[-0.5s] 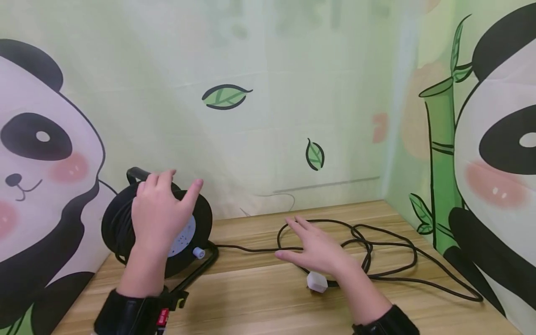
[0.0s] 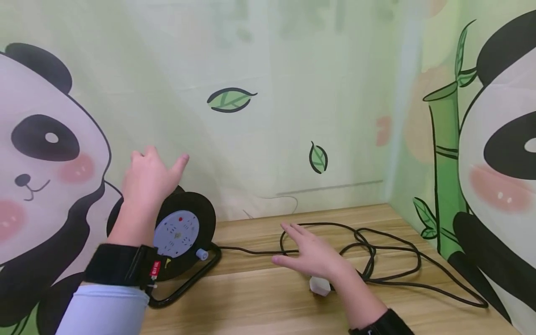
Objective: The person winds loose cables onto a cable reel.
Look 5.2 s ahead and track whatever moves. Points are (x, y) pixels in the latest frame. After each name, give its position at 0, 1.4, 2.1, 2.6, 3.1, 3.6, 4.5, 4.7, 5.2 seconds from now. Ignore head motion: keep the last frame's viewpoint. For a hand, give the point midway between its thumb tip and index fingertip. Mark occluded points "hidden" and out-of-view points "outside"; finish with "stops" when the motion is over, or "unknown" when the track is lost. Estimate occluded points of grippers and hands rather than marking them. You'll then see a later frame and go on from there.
black cable reel with blue socket face: (167, 233) (173, 231) hidden hidden (170, 241) (168, 245) (165, 248) stops
left hand: (174, 155) (167, 177) unknown

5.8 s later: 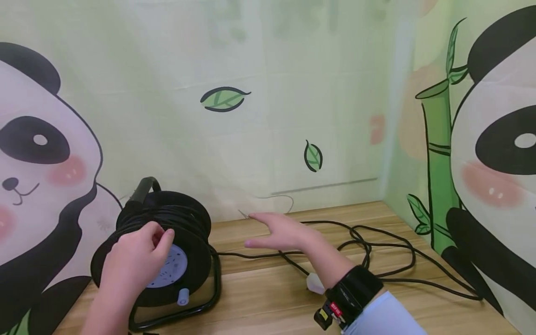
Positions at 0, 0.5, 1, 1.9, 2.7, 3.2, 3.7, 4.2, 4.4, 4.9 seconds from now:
left hand: (175, 231) (185, 269) (190, 277) (190, 289) stops
right hand: (246, 223) (237, 228) (227, 244) (227, 256) (232, 258) (234, 257) (240, 252) (245, 249) (247, 248) (253, 245)

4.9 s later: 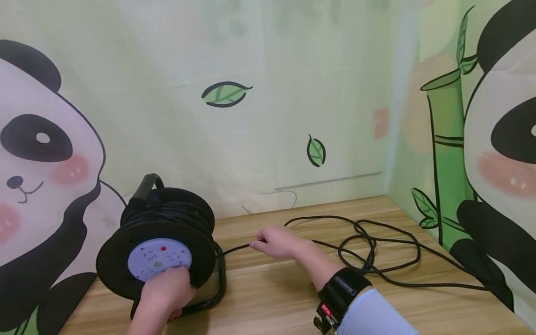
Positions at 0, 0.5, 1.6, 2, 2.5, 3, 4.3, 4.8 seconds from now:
black cable with white plug: (371, 242) (370, 242) (368, 238) (369, 238) (370, 236) (371, 237) (363, 236) (361, 234)
left hand: (195, 285) (194, 284) (193, 282) (192, 282) (192, 283) (187, 285) (174, 289) (160, 290)
right hand: (257, 241) (262, 237) (284, 232) (293, 226) (306, 221) (303, 223) (292, 229) (284, 231)

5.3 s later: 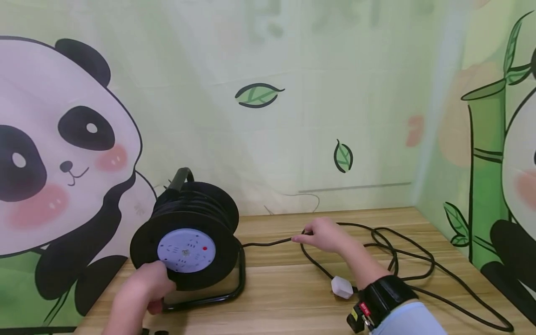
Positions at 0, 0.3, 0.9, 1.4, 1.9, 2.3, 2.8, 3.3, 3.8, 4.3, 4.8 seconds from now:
black cable with white plug: (382, 244) (378, 243) (374, 245) (368, 248) (363, 250) (362, 249) (353, 250) (352, 243) (363, 227) (368, 224) (369, 224)
left hand: (173, 281) (166, 277) (153, 272) (146, 261) (147, 257) stops
right hand: (298, 234) (293, 235) (280, 238) (264, 242) (259, 244) (278, 238) (308, 230) (329, 225) (365, 216) (386, 213) (381, 215)

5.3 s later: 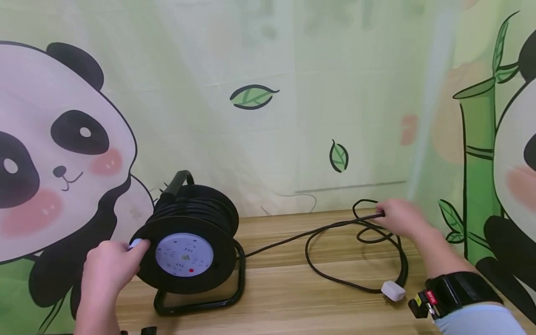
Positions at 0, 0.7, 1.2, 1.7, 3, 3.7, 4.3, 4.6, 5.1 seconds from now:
black cable with white plug: (363, 223) (348, 223) (332, 226) (315, 231) (316, 244) (305, 245) (343, 235) (339, 233) (345, 236)
left hand: (148, 248) (158, 230) (178, 226) (199, 229) (227, 252) (229, 259) stops
right hand: (365, 216) (342, 224) (323, 226) (309, 232) (275, 247) (307, 229) (350, 200) (344, 203) (350, 206)

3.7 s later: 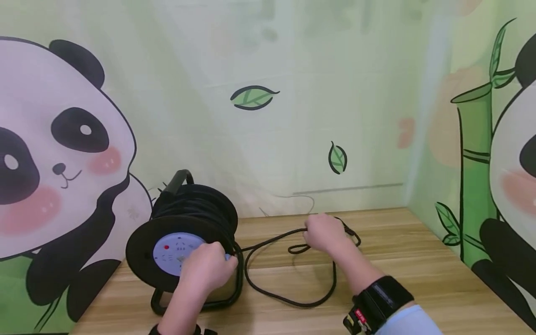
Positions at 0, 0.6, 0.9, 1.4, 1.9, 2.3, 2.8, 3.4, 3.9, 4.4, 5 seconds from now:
black cable with white plug: (303, 246) (342, 236) (337, 234) (343, 237) (344, 237) (346, 237) (351, 236) (351, 238) (354, 239) (351, 238) (347, 236)
right hand: (305, 229) (348, 201) (342, 204) (348, 207) (348, 199) (346, 205) (338, 197) (345, 187) (341, 197) (340, 196) (349, 181)

